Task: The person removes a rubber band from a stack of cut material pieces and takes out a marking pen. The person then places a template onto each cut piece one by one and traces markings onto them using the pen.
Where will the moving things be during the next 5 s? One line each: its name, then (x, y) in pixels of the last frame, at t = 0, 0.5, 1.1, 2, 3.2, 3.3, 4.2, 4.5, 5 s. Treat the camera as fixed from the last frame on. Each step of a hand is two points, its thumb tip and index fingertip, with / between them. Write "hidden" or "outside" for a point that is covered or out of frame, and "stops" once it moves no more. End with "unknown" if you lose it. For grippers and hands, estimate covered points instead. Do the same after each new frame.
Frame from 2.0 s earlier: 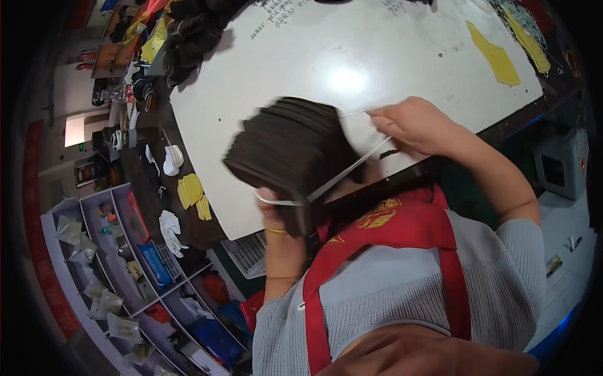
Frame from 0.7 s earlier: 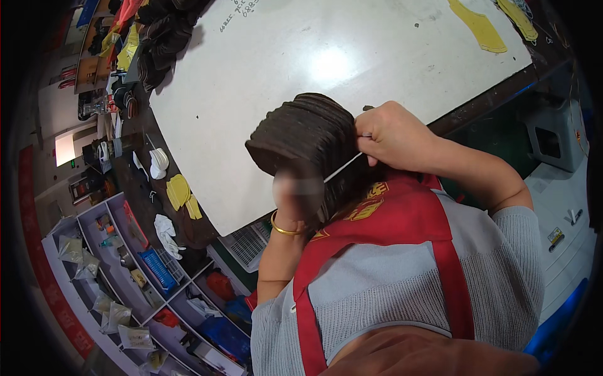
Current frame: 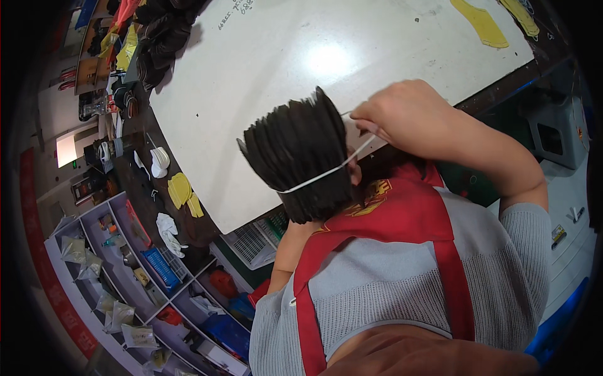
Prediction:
stack of dark brown leather pieces: (301, 155) (275, 167) (318, 183) (325, 179) (277, 150) (276, 133) (300, 115) (299, 121) (287, 259)
white rubber band: (325, 175) (335, 170) (325, 219) (317, 169) (288, 156) (276, 137) (292, 106) (290, 113) (285, 257)
thin silver marking pen: hidden hidden hidden hidden hidden hidden (338, 83) (356, 86) (347, 82)
left hand: (289, 146)/(333, 116) (267, 149)/(290, 115) (296, 150)/(335, 143) (292, 175)/(347, 142) (248, 165)/(294, 124) (260, 143)/(283, 119) (295, 120)/(273, 100) (291, 126)/(272, 107) (281, 263)/(277, 251)
right hand: (363, 125)/(362, 115) (404, 105)/(398, 99) (293, 107)/(296, 93) (350, 225)/(252, 130) (348, 169)/(351, 160) (369, 158)/(366, 147) (316, 97)/(312, 92) (331, 95)/(329, 94) (339, 74)/(334, 95)

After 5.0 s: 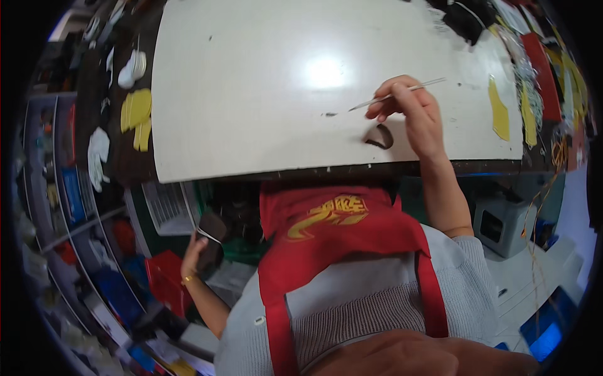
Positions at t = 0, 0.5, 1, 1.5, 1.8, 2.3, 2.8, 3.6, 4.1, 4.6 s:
thin silver marking pen: (396, 95) (385, 71) (373, 74) (409, 136) (434, 48) (418, 111) (361, 133) (330, 132) (362, 108) (447, 37)
stack of dark brown leather pieces: (467, 19) (467, 19) (467, 17) (449, 46) (362, 63) (374, 111) (335, 89) (341, 51) (339, 34) (295, 5)
white rubber band: (470, 14) (470, 14) (474, 21) (406, 29) (340, 49) (333, 77) (325, 108) (322, 99) (347, 90) hidden
left hand: (205, 241)/(201, 226) (301, 39)/(305, 32) (480, 12)/outside (441, 63)/(464, 29) (379, 107)/(412, 86) (374, 148)/(397, 72) (296, 67)/(348, 71) (322, 40)/(348, 43) (306, 19)/(339, 11) outside
right hand: (395, 85)/(375, 98) (398, 80)/(390, 72) (388, 85)/(382, 78) (407, 140)/(422, 129) (430, 46)/(418, 49) (411, 114)/(404, 91) (354, 109)/(361, 95) (336, 119)/(349, 107) (351, 100)/(384, 98) (451, 43)/(458, 46)

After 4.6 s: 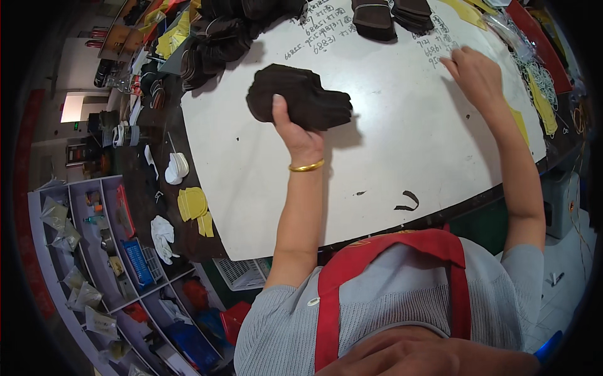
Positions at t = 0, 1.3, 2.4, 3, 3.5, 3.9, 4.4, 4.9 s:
thin silver marking pen: (445, 60) (328, 121) (309, 124) (314, 134) (318, 143) (404, 122) (499, 107) (438, 139)
stack of dark brown leather pieces: (298, 99) (293, 124) (294, 121) (325, 134) (335, 110) (321, 102) (313, 165) (313, 165)
yellow slotted template: (518, 124) (518, 124) (518, 124) (518, 124) (518, 124) (510, 116) (461, 112) (385, 165)
left hand: (274, 96)/(286, 80) (287, 109)/(287, 94) (301, 119)/(295, 89) (328, 172)/(339, 155) (340, 169)/(311, 116) (344, 145)/(333, 98) (407, 193)/(408, 180) (362, 224)/(367, 213)
right hand: (450, 67)/(458, 65) (346, 128)/(305, 103) (335, 120)/(303, 110) (358, 185)/(337, 192) (346, 165)/(324, 137) (514, 132)/(531, 125) (481, 108)/(478, 108) (416, 142)/(409, 134)

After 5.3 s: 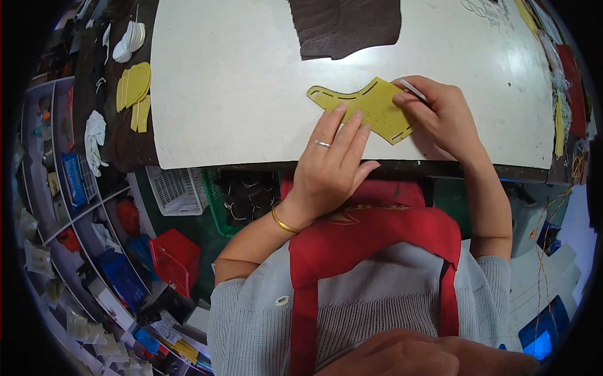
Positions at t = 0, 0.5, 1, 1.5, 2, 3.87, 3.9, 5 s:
thin silver marking pen: (414, 90) (415, 87) (422, 88) (364, 69) (388, 81) (514, 64) (518, 65) (442, 87)
yellow slotted template: (372, 108) (372, 103) (375, 104) (358, 104) (372, 105) (471, 58) (472, 56) (394, 106)
single brown leather piece: (379, 118) (381, 134) hidden hidden hidden hidden hidden (493, 67)
left hand: (370, 162)/(364, 125) (358, 149)/(360, 123) (352, 138)/(380, 122) (377, 149)/(387, 127) (380, 150)/(388, 127) (379, 159)/(388, 130) (385, 162)/(396, 133) (378, 144)/(396, 123)
right hand: (398, 98)/(395, 88) (401, 94)/(399, 84) (411, 104)/(414, 80) (324, 80)/(333, 80) (372, 80)/(384, 74) (487, 64)/(479, 64) (495, 60)/(485, 59) (427, 96)/(435, 75)

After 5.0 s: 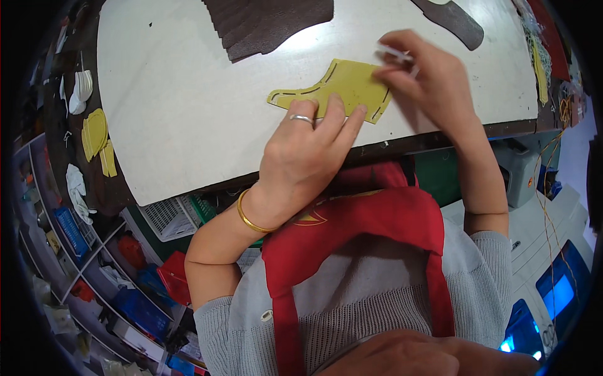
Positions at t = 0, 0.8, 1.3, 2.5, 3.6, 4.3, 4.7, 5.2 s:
thin silver marking pen: (396, 54) (348, 61) (405, 141) (382, 48) (390, 22) (428, 65) (370, 43) (493, 38)
yellow slotted template: (344, 88) (336, 93) (346, 83) (338, 79) (341, 76) (340, 75) (339, 76) (439, 26)
left hand: (336, 133)/(351, 106) (348, 134)/(354, 110) (346, 128)/(360, 104) (346, 146)/(331, 101) (336, 117)/(347, 97) (339, 113)/(351, 96) (334, 109)/(345, 96) (339, 133)/(341, 88)
right hand: (381, 68)/(386, 42) (322, 75)/(337, 62) (373, 115)/(386, 111) (355, 52)/(357, 48) (355, 25)/(355, 13) (396, 55)/(408, 61) (365, 51)/(374, 49) (473, 27)/(460, 23)

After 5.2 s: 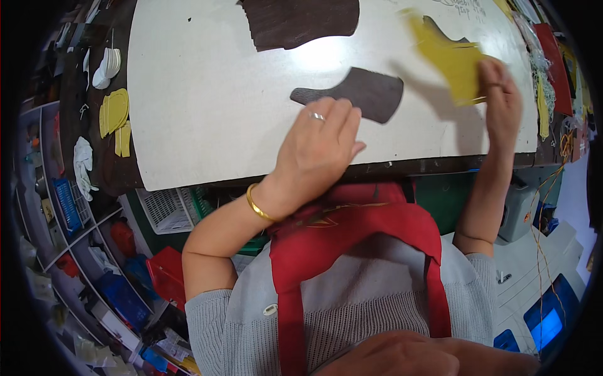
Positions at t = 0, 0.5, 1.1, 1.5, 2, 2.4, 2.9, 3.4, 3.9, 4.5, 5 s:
thin silver marking pen: (499, 75) (395, 83) (408, 85) (354, 65) (373, 64) (437, 96) (379, 77) (481, 75) (389, 77) (438, 55) (335, 67)
yellow slotted template: (452, 62) (359, 102) (358, 98) (347, 103) (362, 100) (363, 97) (362, 99) (418, 74) (357, 99) (365, 97) (341, 101)
single brown leather piece: (363, 94) (366, 124) hidden hidden hidden hidden hidden (457, 53) stops
single brown leather piece: hidden hidden hidden hidden hidden hidden hidden (365, 96) (368, 122) hidden hidden
left hand: (351, 150)/(358, 109) (357, 166)/(347, 123) (342, 133)/(363, 115) (362, 140)/(363, 123) (358, 138)/(365, 120) (357, 137)/(372, 120) (351, 128)/(362, 114) (351, 154)/(360, 113) (360, 164)/(347, 118) (348, 131)/(364, 114) (365, 140)/(366, 119)
right hand: (483, 64)/(472, 60) (377, 81)/(379, 78) (397, 85)/(403, 68) (310, 77)/(320, 84) (350, 78)/(367, 70) (409, 83)/(420, 93) (383, 84)/(389, 76) (453, 65)/(444, 63) (376, 75)/(378, 71) (423, 60)/(425, 50) (309, 78)/(325, 75)

